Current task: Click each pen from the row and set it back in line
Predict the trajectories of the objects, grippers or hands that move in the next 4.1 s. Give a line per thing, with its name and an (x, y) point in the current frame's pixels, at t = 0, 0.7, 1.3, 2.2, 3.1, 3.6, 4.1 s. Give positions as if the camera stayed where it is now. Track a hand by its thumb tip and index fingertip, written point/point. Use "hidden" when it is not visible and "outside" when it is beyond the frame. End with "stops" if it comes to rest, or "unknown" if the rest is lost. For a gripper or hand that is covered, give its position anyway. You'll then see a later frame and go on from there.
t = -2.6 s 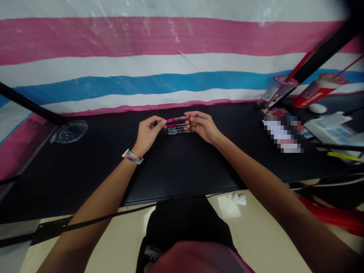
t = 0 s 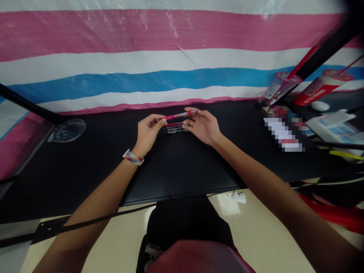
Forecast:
right hand: (197, 110)/(187, 109) (196, 111)/(186, 110) (198, 108)/(187, 109) (197, 109)/(188, 111) (192, 114)/(190, 113) (195, 119)/(188, 119) (198, 119)/(188, 119)

